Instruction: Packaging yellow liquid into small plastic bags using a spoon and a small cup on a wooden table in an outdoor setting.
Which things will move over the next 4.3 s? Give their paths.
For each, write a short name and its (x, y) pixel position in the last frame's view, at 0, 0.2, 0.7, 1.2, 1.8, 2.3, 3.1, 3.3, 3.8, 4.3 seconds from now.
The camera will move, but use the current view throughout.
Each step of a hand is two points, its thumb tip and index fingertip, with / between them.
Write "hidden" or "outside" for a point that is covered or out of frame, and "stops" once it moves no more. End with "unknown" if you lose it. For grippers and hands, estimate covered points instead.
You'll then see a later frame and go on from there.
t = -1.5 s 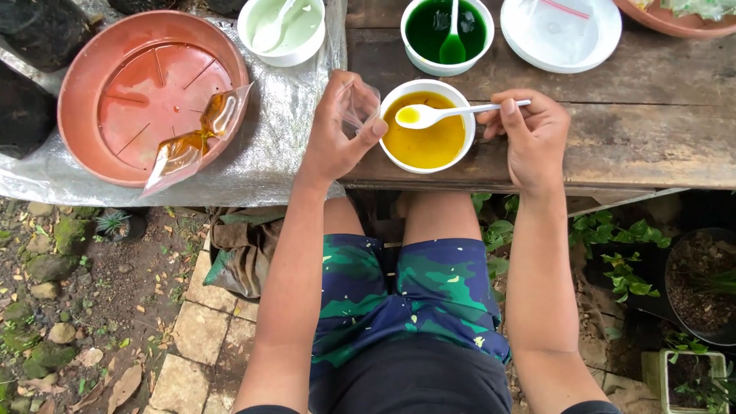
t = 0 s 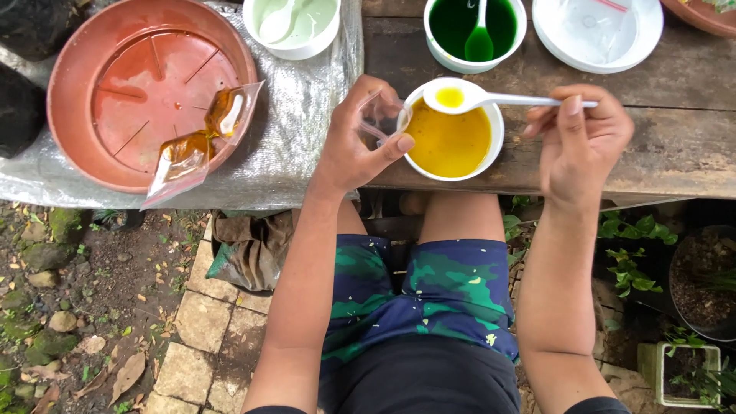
white plastic spoon: (492, 98) (482, 90) (442, 101) (472, 84) (479, 124) (474, 116) (474, 107) (474, 106) (480, 99) (452, 96)
right hand: (568, 97)/(554, 95) (569, 89)/(550, 85) (518, 102)/(504, 93) (559, 91)/(541, 86) (540, 94)/(521, 106) (531, 93)/(515, 101) (532, 92)/(517, 96) (533, 92)/(517, 96) (550, 90)/(532, 93) (534, 98)/(512, 90)

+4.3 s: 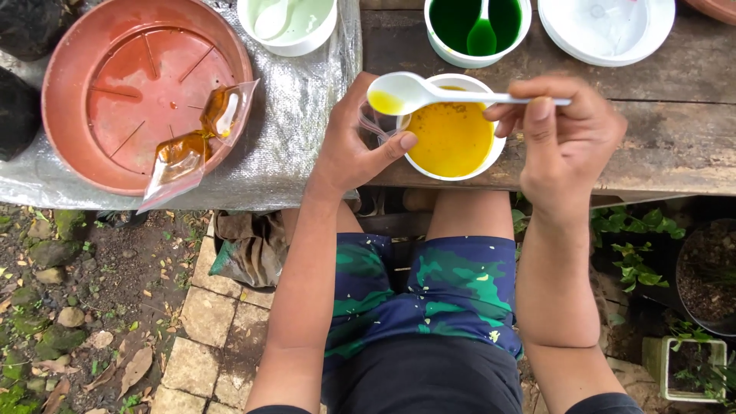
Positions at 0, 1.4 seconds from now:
white plastic spoon: (451, 95) (481, 105)

